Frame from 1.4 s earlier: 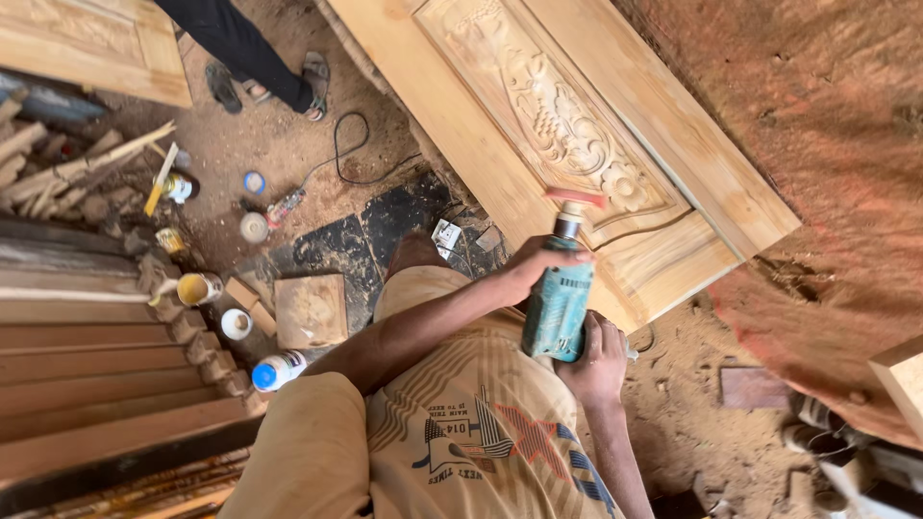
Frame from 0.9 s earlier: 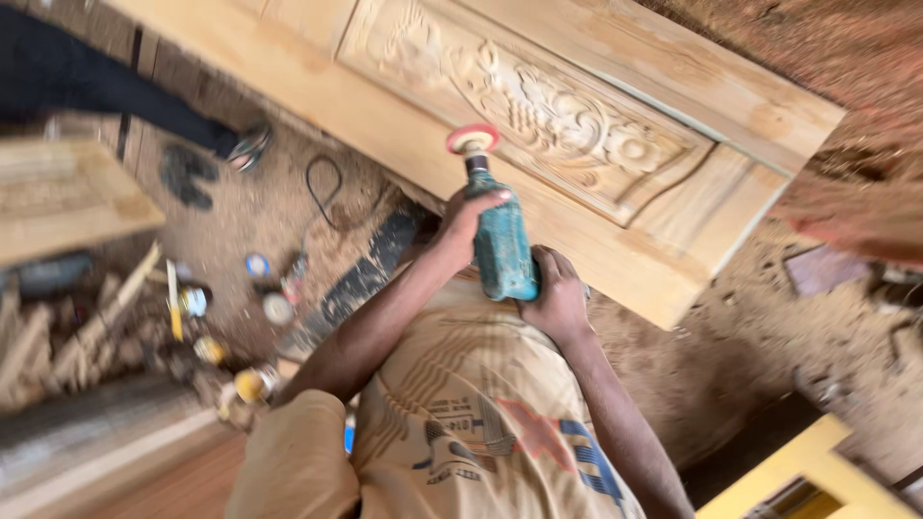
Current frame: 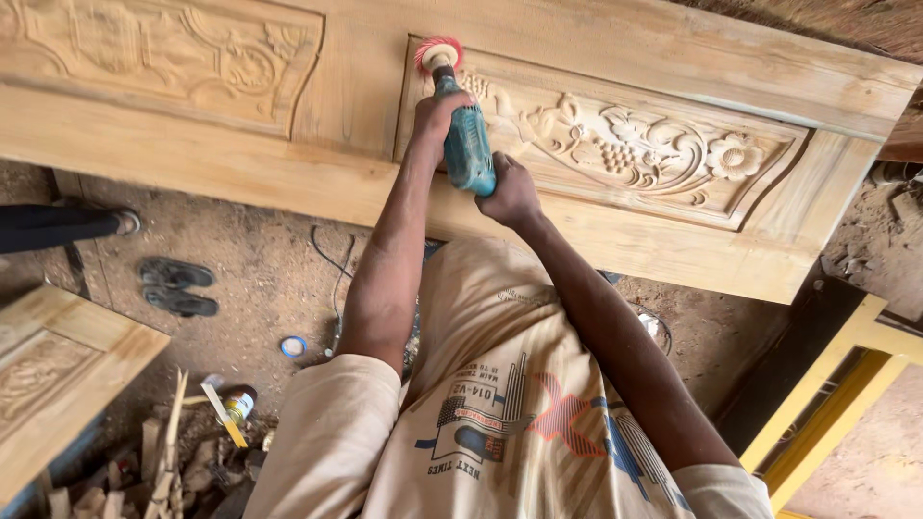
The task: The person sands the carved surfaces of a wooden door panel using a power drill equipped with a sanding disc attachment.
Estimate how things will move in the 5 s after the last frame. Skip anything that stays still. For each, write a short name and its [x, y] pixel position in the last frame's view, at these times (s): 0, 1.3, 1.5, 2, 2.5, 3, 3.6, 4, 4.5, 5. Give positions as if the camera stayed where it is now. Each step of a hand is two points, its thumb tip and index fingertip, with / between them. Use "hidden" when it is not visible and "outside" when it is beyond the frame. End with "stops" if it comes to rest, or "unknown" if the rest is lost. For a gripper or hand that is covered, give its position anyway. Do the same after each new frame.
teal power drill with red sanding disc: [463, 133] [498, 156] [502, 156] [514, 157] [554, 169] [550, 167] [517, 190] [492, 180] stops
left hand: [469, 99]/[468, 104] [518, 122]/[507, 126] [521, 119]/[511, 122] [537, 121]/[519, 127] [583, 132]/[565, 138] [578, 130]/[556, 136] [536, 153]/[523, 160] [509, 139]/[492, 149] [524, 142]/[506, 155] [511, 135]/[494, 149]
right hand: [482, 191]/[491, 169] [499, 211]/[514, 190] [512, 213]/[526, 189] [525, 215]/[538, 191] [555, 224]/[571, 205] [548, 220]/[564, 205] [511, 250]/[542, 224] [499, 234]/[517, 208] [504, 240]/[526, 215] [524, 237]/[527, 210]

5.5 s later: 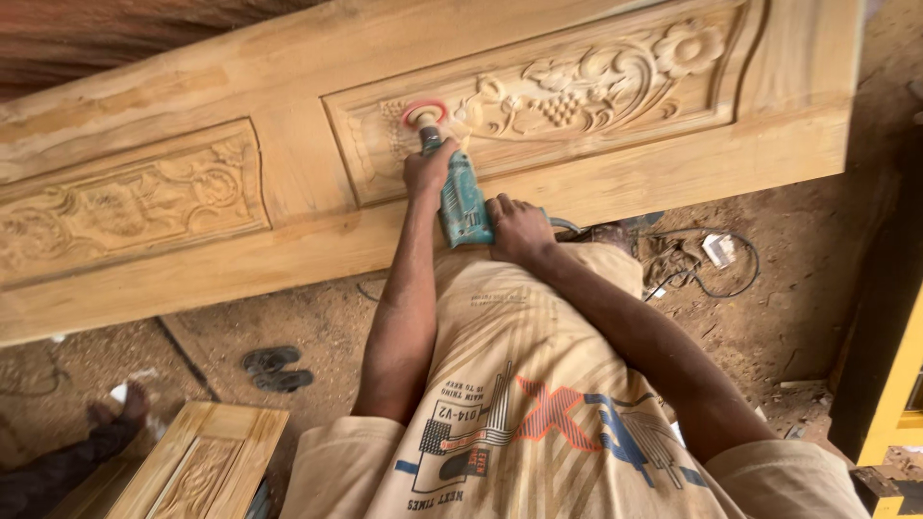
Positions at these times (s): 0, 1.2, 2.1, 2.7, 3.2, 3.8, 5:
teal power drill with red sanding disc: [457, 190] [505, 172] [463, 156] [477, 158] [492, 183] [525, 163] [494, 164]
left hand: [454, 141]/[446, 162] [520, 123]/[497, 133] [487, 118]/[459, 115] [497, 111]/[467, 116] [482, 133]/[479, 144] [517, 134]/[504, 125] [516, 128]/[498, 130]
right hand: [493, 236]/[494, 206] [526, 241]/[534, 204] [462, 219]/[473, 194] [492, 219]/[500, 191] [534, 237]/[535, 194] [557, 219]/[564, 172] [508, 223]/[521, 197]

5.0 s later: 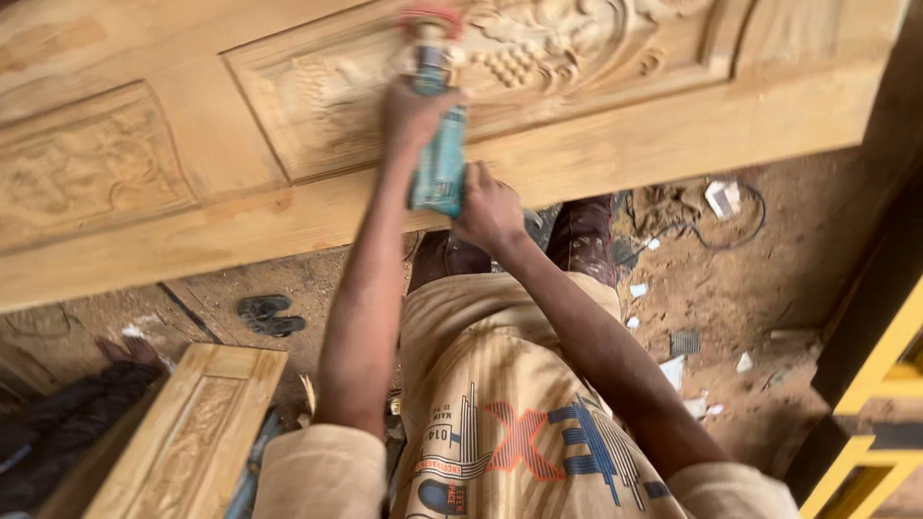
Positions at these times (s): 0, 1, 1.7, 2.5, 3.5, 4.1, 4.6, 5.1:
teal power drill with red sanding disc: [440, 141] [419, 160] [448, 138] [457, 155] [450, 216] [485, 206] [533, 202] [563, 184]
left hand: [462, 100]/[443, 100] [436, 114]/[410, 109] [468, 88]/[442, 84] [469, 108]/[446, 103] [444, 184]/[423, 177] [497, 178]/[466, 166] [556, 178]/[523, 167] [559, 204]/[551, 160]
right hand: [460, 208]/[474, 179] [440, 216]/[454, 185] [475, 201]/[482, 174] [503, 207]/[498, 174] [506, 243]/[487, 208] [509, 254]/[514, 227] [544, 260]/[558, 228] [566, 259]/[582, 223]

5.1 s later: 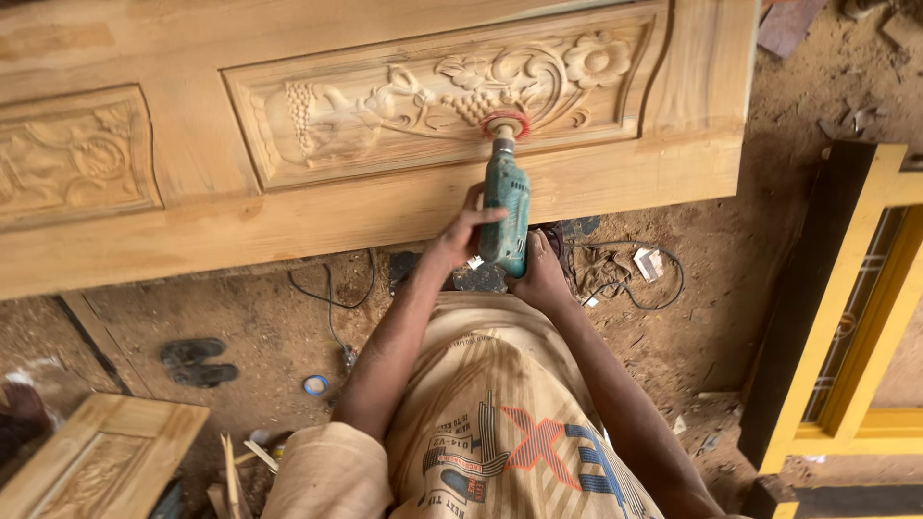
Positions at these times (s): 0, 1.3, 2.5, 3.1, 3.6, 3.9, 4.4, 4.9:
teal power drill with red sanding disc: [505, 202] [549, 204] [550, 210] [590, 202] [559, 204] [584, 194] stops
left hand: [501, 213]/[496, 184] [531, 261]/[518, 238] [523, 258]/[517, 240] [569, 258]/[557, 234] [535, 258]/[525, 233] [550, 246]/[546, 223] [557, 250]/[546, 219] [553, 254]/[549, 225]
right hand: [508, 271]/[522, 238] [535, 184]/[533, 194] [533, 189]/[542, 193] [571, 187]/[593, 188] [540, 186]/[574, 187] [567, 180]/[592, 179] [572, 169]/[598, 175] [572, 172]/[600, 179]

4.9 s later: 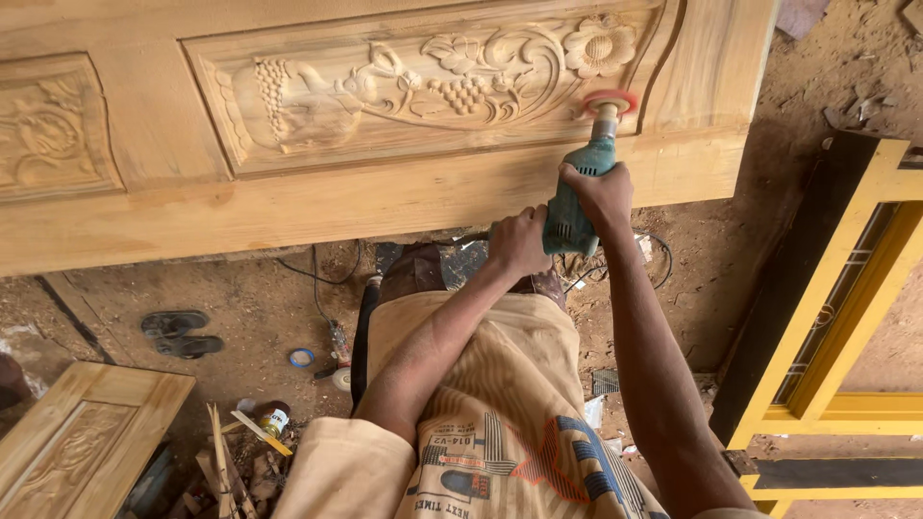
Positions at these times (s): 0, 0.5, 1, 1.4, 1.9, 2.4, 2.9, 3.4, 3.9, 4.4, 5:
teal power drill with red sanding disc: [581, 192] [580, 188] [578, 182] [578, 191] [562, 200] [568, 170] [594, 164] [630, 123] [613, 108] [629, 119] [616, 115]
left hand: [540, 250]/[538, 219] [541, 249]/[539, 218] [542, 245]/[536, 217] [547, 250]/[538, 220] [541, 265]/[523, 231] [524, 234]/[525, 190] [538, 218]/[544, 186] [572, 181]/[578, 146] [557, 168]/[565, 121] [576, 188]/[578, 151] [568, 184]/[567, 142]
right hand: [565, 167]/[594, 175] [558, 169]/[581, 172] [557, 162]/[593, 167] [558, 166]/[585, 170] [547, 181]/[576, 185] [558, 152]/[568, 160] [584, 134]/[590, 139] [621, 89]/[623, 98] [603, 79]/[609, 85] [612, 90]/[624, 94] [601, 84]/[616, 83]

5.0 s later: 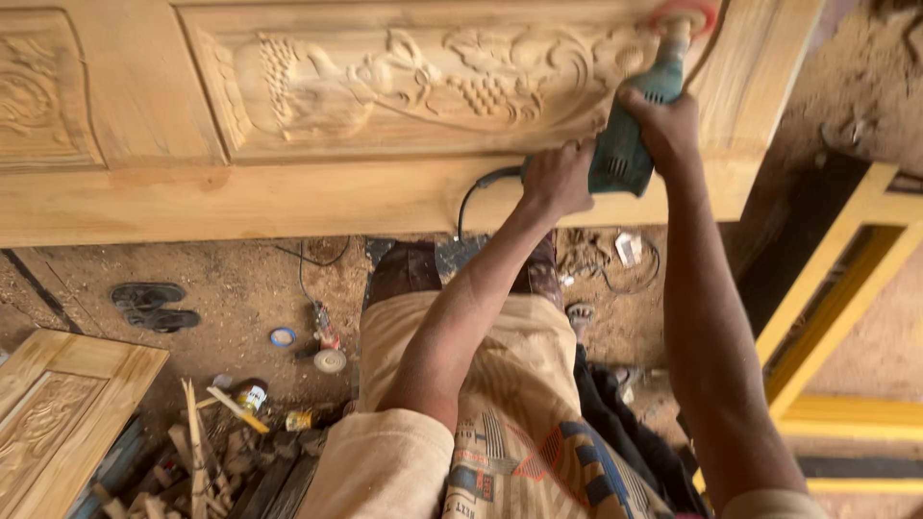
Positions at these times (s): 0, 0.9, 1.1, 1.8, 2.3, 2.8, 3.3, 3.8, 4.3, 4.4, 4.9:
teal power drill with red sanding disc: [636, 124] [660, 123] [666, 131] [670, 146] [642, 129] [647, 138] [627, 137] [615, 160] [606, 167] [612, 175] [623, 201]
left hand: [579, 190]/[581, 145] [614, 199]/[612, 164] [630, 199]/[624, 167] [636, 205]/[629, 175] [570, 186]/[581, 162] [573, 179]/[581, 152] [555, 184]/[570, 162] [551, 215]/[566, 192] [552, 229]/[558, 197] [563, 240]/[568, 206] [595, 265]/[580, 189]
right hand: [626, 90]/[638, 90] [639, 102]/[659, 100] [649, 108]/[670, 104] [644, 124]/[667, 115] [633, 95]/[642, 105] [639, 87]/[650, 95] [620, 94]/[630, 103] [613, 121]/[621, 130] [592, 137]/[605, 146] [596, 146]/[610, 153] [598, 181]/[641, 171]

